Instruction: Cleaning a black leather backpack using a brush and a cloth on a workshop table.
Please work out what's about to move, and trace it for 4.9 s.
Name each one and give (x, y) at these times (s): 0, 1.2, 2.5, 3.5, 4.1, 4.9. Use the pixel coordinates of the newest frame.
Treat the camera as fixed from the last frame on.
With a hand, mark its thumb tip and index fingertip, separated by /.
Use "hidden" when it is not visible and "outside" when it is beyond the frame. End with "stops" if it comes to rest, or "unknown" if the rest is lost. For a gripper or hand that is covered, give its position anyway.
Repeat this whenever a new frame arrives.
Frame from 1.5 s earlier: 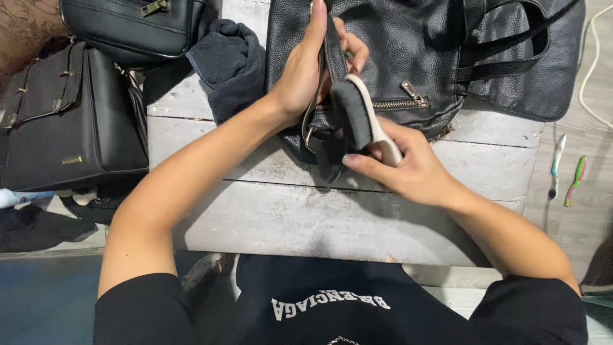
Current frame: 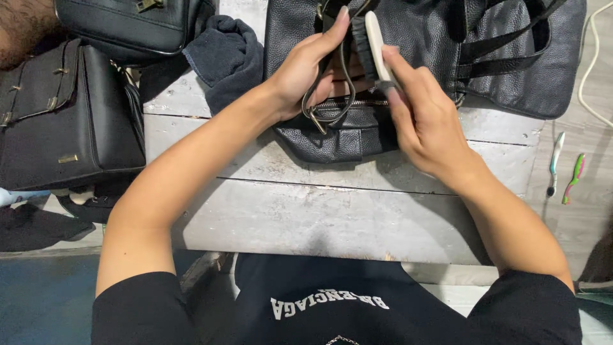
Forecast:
white and grey cleaning brush: (379, 59) (348, 105) (355, 88) (350, 107) (438, 32) (425, 32)
dark grey cloth: (226, 62) (226, 62) (226, 62) (226, 62) (226, 62) (241, 87)
left hand: (344, 15)/(375, 45) (324, 5)/(340, 36) (335, 13)/(351, 45) (339, 8)/(352, 44) (343, 38)/(302, 59) (235, 61)/(205, 59)
right hand: (392, 95)/(391, 50) (365, 134)/(355, 99) (371, 123)/(356, 85) (375, 135)/(358, 107) (436, 59)/(450, 25) (421, 60)/(433, 35)

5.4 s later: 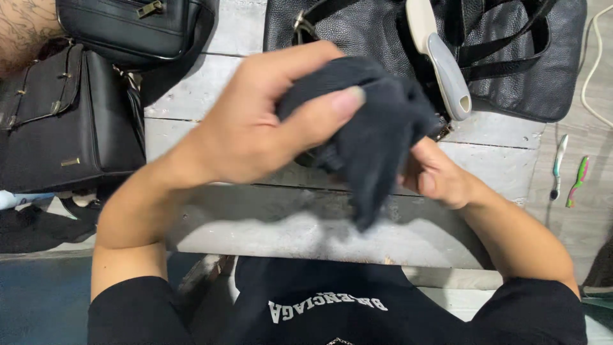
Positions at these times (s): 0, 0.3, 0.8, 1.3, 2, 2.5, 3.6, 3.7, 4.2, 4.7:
black leather backpack: (397, 53) (397, 53) (397, 53) (405, 59) (401, 63) (390, 58) (382, 55) (386, 57) (380, 55) (378, 58)
dark grey cloth: (369, 125) (439, 111) (442, 109) (417, 118) (403, 136) (420, 107) (403, 100) (405, 101) (400, 104) (400, 105)
left hand: (355, 98)/(355, 102) (400, 140)/(413, 118) (343, 43)/(270, 66) (348, 59)/(337, 55) (337, 18)/(338, 16) (322, 56)/(320, 18) (311, 105)/(285, 71) (314, 111)/(288, 93) (288, 115)/(278, 117) (228, 93)/(271, 116)
right hand: (422, 186)/(363, 126) (507, 110)/(427, 47) (437, 105)/(434, 63) (405, 122)/(412, 81) (399, 149)/(382, 100) (420, 110)/(419, 57) (400, 98)/(405, 55) (397, 97)/(405, 53) (396, 100)/(401, 56) (393, 102)/(398, 57)

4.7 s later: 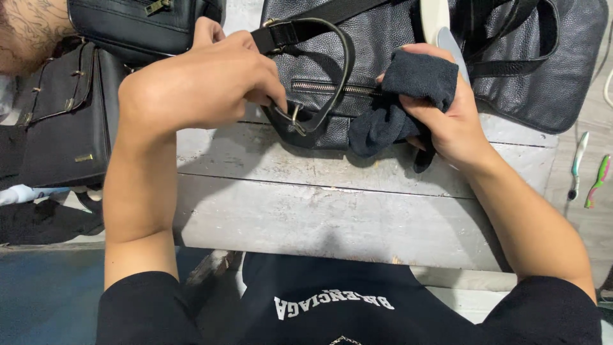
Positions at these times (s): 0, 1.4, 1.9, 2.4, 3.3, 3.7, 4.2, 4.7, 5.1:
black leather backpack: (383, 52) hidden (397, 49) (392, 76) (399, 67) (393, 58) (372, 78) (385, 34) (396, 44)
dark grey cloth: (407, 101) (399, 104) (396, 122) (421, 96) (325, 151) (362, 94) (419, 66) (470, 84) (478, 96)
right hand: (401, 97)/(407, 51) (396, 103)/(399, 58) (393, 129)/(384, 93) (444, 77)/(483, 35) (335, 167)/(307, 160) (322, 146)/(323, 115) (422, 65)/(414, 48) (474, 100)/(499, 57) (495, 80)/(481, 41)

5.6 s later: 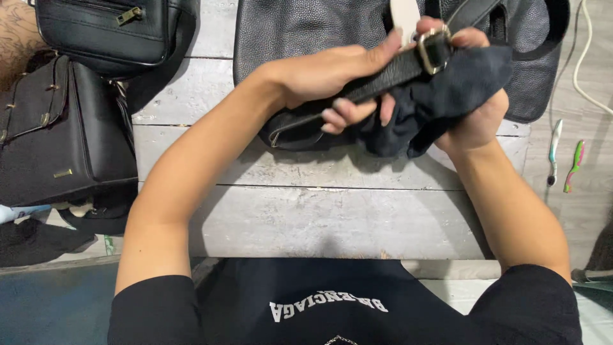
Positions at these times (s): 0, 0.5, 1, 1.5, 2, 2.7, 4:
black leather backpack: (369, 38) (358, 82) (361, 21) (372, 74) (362, 68) (359, 50) (383, 62)
white and grey cleaning brush: (405, 19) (405, 19) (405, 19) (405, 19) (405, 19) (405, 19) (388, 140)
dark grey cloth: (441, 101) (409, 63) (380, 89) (337, 116) (390, 99) (357, 207) (348, 199)
left hand: (398, 35)/(382, 123) (391, 43)/(404, 53) (388, 46)/(387, 67) (389, 55)/(405, 68) (383, 34)/(396, 50) (395, 131)/(414, 86) (386, 30)/(374, 6)
right hand: (472, 63)/(458, 41) (412, 71)/(409, 35) (324, 130)/(305, 116) (311, 147)/(299, 139) (387, 110)/(383, 80) (367, 233)/(368, 176) (418, 139)/(404, 100)

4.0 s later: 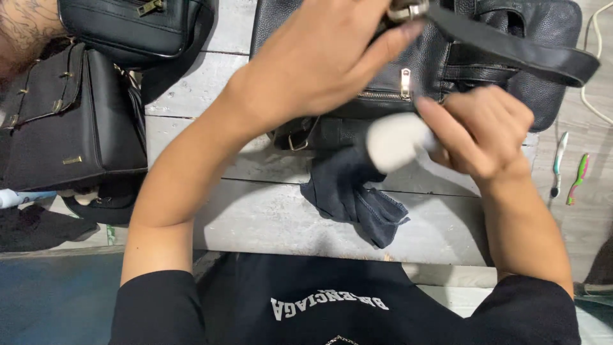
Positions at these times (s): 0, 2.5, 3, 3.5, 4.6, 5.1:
black leather backpack: (407, 62) hidden (392, 67) (389, 55) (398, 56) (371, 69)
white and grey cleaning brush: (407, 140) (467, 38) (448, 44) (462, 71) (542, 36) (382, 30)
right hand: (435, 141)/(422, 102) (459, 52)/(473, 55) (451, 55)/(462, 53) (451, 58)/(462, 63) (469, 42)/(530, 24) (388, 66)/(397, 27)

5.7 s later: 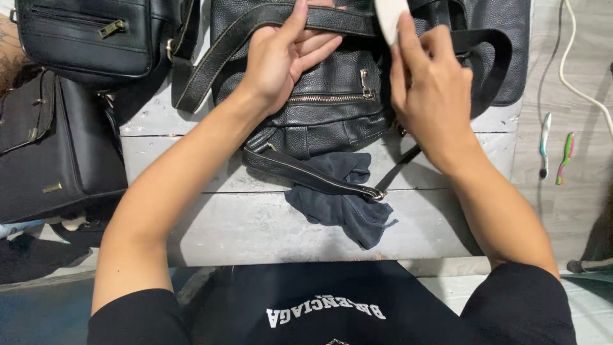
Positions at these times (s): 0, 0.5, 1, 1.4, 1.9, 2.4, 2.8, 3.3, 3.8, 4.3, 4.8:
black leather backpack: (359, 58) (359, 58) (353, 61) (337, 77) (360, 56) (359, 44) (330, 71) (341, 70) (341, 68) (338, 67) (324, 84)
white and grey cleaning brush: (391, 21) (381, 29) (372, 25) (351, 42) (412, 25) (366, 71) (390, 74) stops
dark grey cloth: (343, 201) (343, 201) (343, 201) (343, 201) (343, 201) (343, 201) (343, 201) (341, 205) (347, 164) (412, 76) (328, 50)
left hand: (301, 4)/(331, 6) (303, 2)/(334, 5) (307, 1)/(334, 26) outside/(338, 7) outside/(338, 7) (295, 0)/(326, 4) (298, 7)/(322, 15) (299, 5)/(326, 13) (299, 3)/(329, 13) (299, 0)/(335, 6) (298, 1)/(320, 22)
right hand: (388, 54)/(395, 15) (383, 65)/(385, 28) (375, 62)/(380, 24) (371, 74)/(371, 35) (401, 64)/(408, 28) (384, 82)/(369, 70) (351, 163)/(342, 153) (330, 190)/(351, 163) (362, 170)/(373, 149) (447, 22)/(480, 34) (328, 46)/(322, 14)

